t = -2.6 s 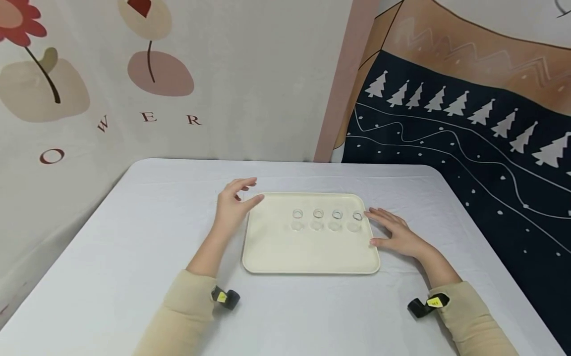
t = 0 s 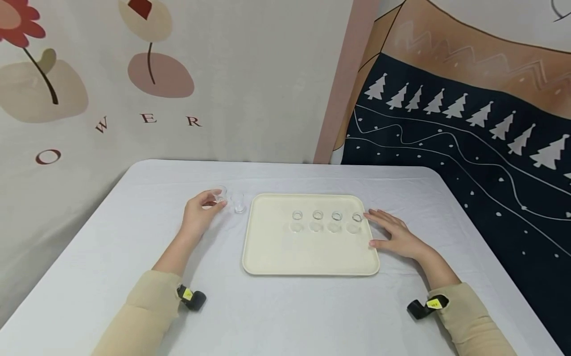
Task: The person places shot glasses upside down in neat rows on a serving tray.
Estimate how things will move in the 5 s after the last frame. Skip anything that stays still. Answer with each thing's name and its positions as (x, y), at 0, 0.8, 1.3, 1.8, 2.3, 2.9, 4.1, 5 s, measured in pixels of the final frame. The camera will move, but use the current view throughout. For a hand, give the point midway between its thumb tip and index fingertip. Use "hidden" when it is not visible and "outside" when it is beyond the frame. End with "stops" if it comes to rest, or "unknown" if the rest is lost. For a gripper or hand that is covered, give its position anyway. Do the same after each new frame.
clear shot glass: (220, 196) (226, 206) (239, 208) (266, 214) (278, 220) stops
left hand: (214, 196) (222, 197) (235, 203) (261, 205) (274, 212) (273, 216) (229, 189) (228, 200)

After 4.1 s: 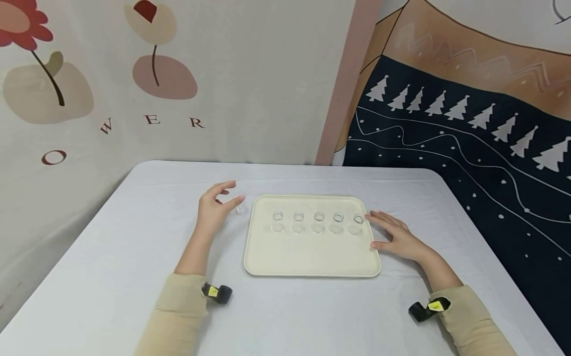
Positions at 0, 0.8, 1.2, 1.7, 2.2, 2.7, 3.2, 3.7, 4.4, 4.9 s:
clear shot glass: (240, 206) (240, 206) (239, 203) (240, 204) (239, 199) (239, 192) (236, 196) (242, 198) (255, 212) hidden
left hand: (231, 190) (230, 200) (232, 204) (233, 205) (233, 202) (231, 196) (234, 194) (236, 198) (249, 204) unknown

